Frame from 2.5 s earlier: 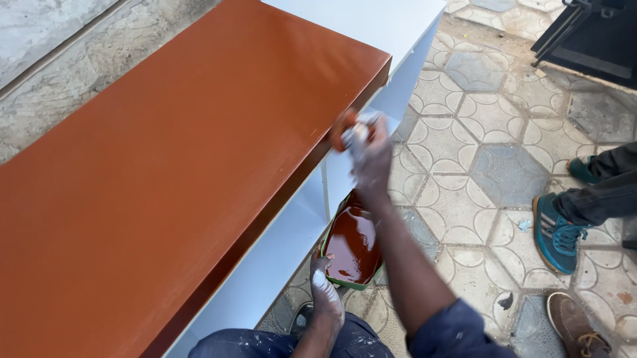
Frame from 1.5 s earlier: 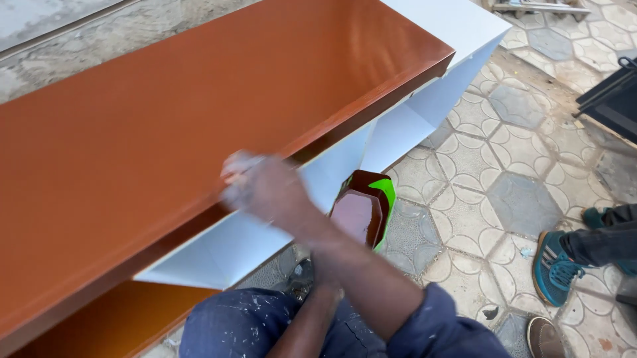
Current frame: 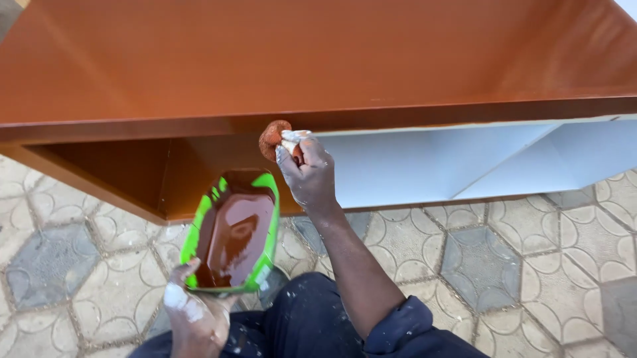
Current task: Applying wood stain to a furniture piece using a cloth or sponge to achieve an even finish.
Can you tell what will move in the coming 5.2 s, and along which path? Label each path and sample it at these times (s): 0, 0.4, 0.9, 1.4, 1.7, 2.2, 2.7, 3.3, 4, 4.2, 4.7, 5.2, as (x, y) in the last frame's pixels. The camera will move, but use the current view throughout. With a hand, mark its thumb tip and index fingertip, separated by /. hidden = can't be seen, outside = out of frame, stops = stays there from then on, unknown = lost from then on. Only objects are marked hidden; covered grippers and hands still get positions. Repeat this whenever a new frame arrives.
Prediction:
green plastic stain container: (234, 234) (212, 230) (179, 218) (195, 202) (178, 205) (133, 229) (149, 210) (126, 228) (120, 202) (119, 202) (125, 216) (134, 212)
stain-soaked sponge pad: (279, 141) (414, 126) (214, 135) (429, 95) (299, 111) (37, 141) (314, 134) (48, 140) (293, 99) (278, 109) outside (120, 201)
left hand: (196, 263)/(209, 243) (175, 261)/(183, 244) (139, 243)/(150, 235) (158, 221)/(173, 212) (142, 224)/(154, 218) (105, 240)/(111, 228) (111, 236)/(121, 221) (96, 240)/(107, 229) (84, 218)/(95, 209) (85, 221)/(95, 212) (102, 230)/(111, 219) (107, 226)/(118, 214)
right hand: (292, 147)/(298, 145) (425, 135)/(428, 131) (216, 142)/(222, 146) (432, 94)/(434, 93) (301, 103)/(306, 105) (52, 150)/(55, 132) (322, 141)/(324, 140) (49, 147)/(47, 149) (296, 98)/(295, 92) (283, 97)/(284, 102) outside (117, 206)/(128, 189)

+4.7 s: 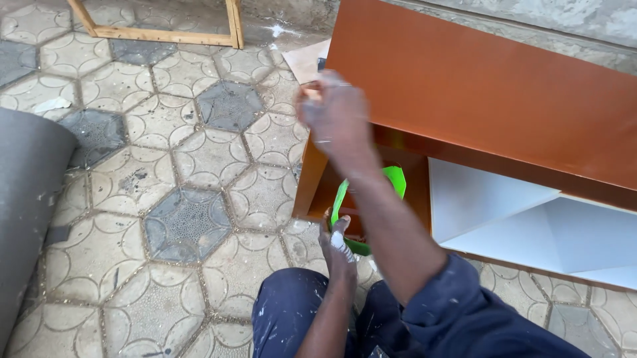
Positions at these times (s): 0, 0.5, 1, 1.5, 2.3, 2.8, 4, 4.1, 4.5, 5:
green plastic stain container: (360, 211) (359, 208) (375, 212) (379, 215) (374, 208) (374, 210) (372, 210) (370, 217) (438, 223) (462, 229)
stain-soaked sponge pad: (309, 97) (372, 198) (361, 218) (371, 228) (370, 235) (378, 241) (349, 136) (385, 144) (518, 178) (632, 209)
left hand: (347, 219)/(333, 208) (339, 214)/(329, 204) (349, 215)/(341, 202) (355, 213)/(346, 204) (354, 213)/(342, 207) (358, 215)/(347, 207) (342, 216)/(332, 207) (350, 218)/(339, 207) (412, 224)/(400, 212) (434, 231)/(425, 218)
right hand: (311, 109)/(311, 104) (376, 203)/(376, 188) (364, 215)/(368, 213) (372, 219)/(372, 220) (375, 231)/(371, 225) (379, 235)/(374, 232) (349, 147)/(348, 150) (387, 151)/(385, 153) (514, 188)/(524, 187) (636, 215)/outside

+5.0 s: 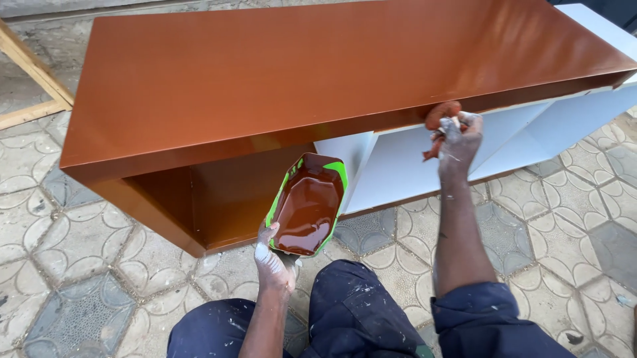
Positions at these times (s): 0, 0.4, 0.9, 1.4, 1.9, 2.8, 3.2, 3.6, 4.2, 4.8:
green plastic stain container: (308, 205) (297, 212) (298, 206) (267, 211) (227, 212) (231, 216) (223, 217) (216, 225) (243, 232) (260, 231)
stain-soaked sponge pad: (442, 117) (293, 156) (407, 124) (196, 165) (75, 202) (193, 162) (134, 149) (85, 158) (168, 209) (176, 199)
left hand: (278, 221)/(272, 210) (277, 225)/(269, 214) (276, 216)/(268, 210) (236, 234)/(230, 231) (205, 237)/(200, 232) (219, 232)/(208, 230) (209, 232)/(202, 229) (206, 239)/(201, 231) (219, 243)/(217, 242) (239, 240)/(233, 244)
right hand: (446, 121)/(459, 119) (304, 159)/(311, 154) (414, 127)/(419, 125) (197, 169)/(201, 165) (82, 207)/(84, 193) (192, 170)/(197, 162) (137, 155)/(132, 142) (84, 161)/(93, 163) (170, 216)/(177, 205) (179, 194)/(179, 186)

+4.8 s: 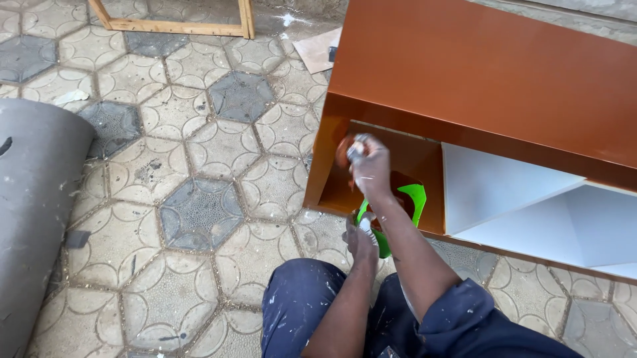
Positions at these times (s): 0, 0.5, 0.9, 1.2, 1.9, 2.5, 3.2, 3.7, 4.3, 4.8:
green plastic stain container: (392, 214) (397, 211) (442, 236) (581, 290) hidden hidden hidden hidden hidden hidden
stain-soaked sponge pad: (347, 152) (404, 194) (489, 263) outside hidden hidden hidden hidden hidden hidden
left hand: (375, 213)/(357, 213) (378, 211)/(369, 206) (417, 246)/(401, 229) (543, 312)/(488, 256) unknown
right hand: (353, 149)/(355, 142) (417, 190)/(409, 183) (503, 264)/(495, 251) outside unknown

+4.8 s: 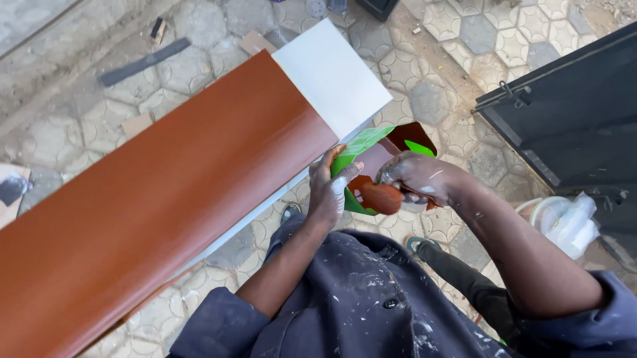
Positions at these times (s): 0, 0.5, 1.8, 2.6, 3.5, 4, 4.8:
green plastic stain container: (383, 165) (419, 100) (462, 57) (461, 52) (360, 58) (313, 52) (294, 39)
stain-soaked sponge pad: (382, 198) (437, 120) (479, 83) (467, 79) (415, 109) (340, 137) (316, 116)
left hand: (361, 163)/(346, 146) (397, 105)/(381, 92) (453, 68)/(420, 65) (448, 66)/(418, 64) (366, 76)/(349, 74) (312, 67)/(304, 64) (297, 51)/(288, 50)
right hand: (391, 182)/(388, 187) (438, 112)/(432, 118) (478, 79)/(487, 81) (472, 69)/(472, 74) (425, 108)/(414, 105) (345, 131)/(340, 131) (320, 111)/(314, 116)

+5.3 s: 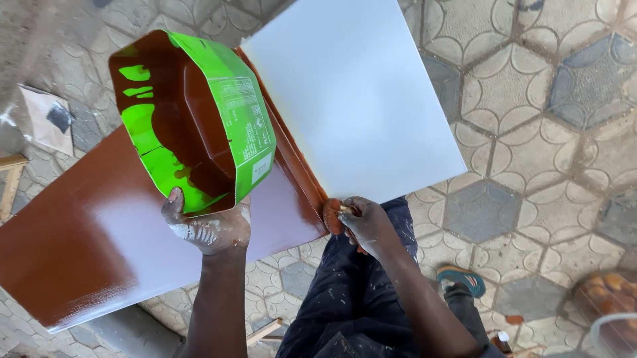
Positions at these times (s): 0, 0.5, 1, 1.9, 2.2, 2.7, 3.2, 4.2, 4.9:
green plastic stain container: (193, 123) (138, 51) (124, 61) (115, 132) (131, 183) (147, 309) outside outside outside
stain-soaked sponge pad: (335, 216) (287, 135) outside (234, 95) (316, 217) (334, 268) (338, 262) outside outside
left hand: (180, 188)/(178, 157) (117, 117)/(124, 89) (113, 128)/(114, 103) (105, 193)/(111, 164) (127, 247)/(130, 217) outside/(141, 325) outside outside outside
right hand: (343, 216)/(342, 206) (291, 128)/(291, 127) outside (238, 102)/(234, 87) (322, 228)/(314, 212) (334, 269)/(334, 247) (341, 265)/(341, 260) outside outside

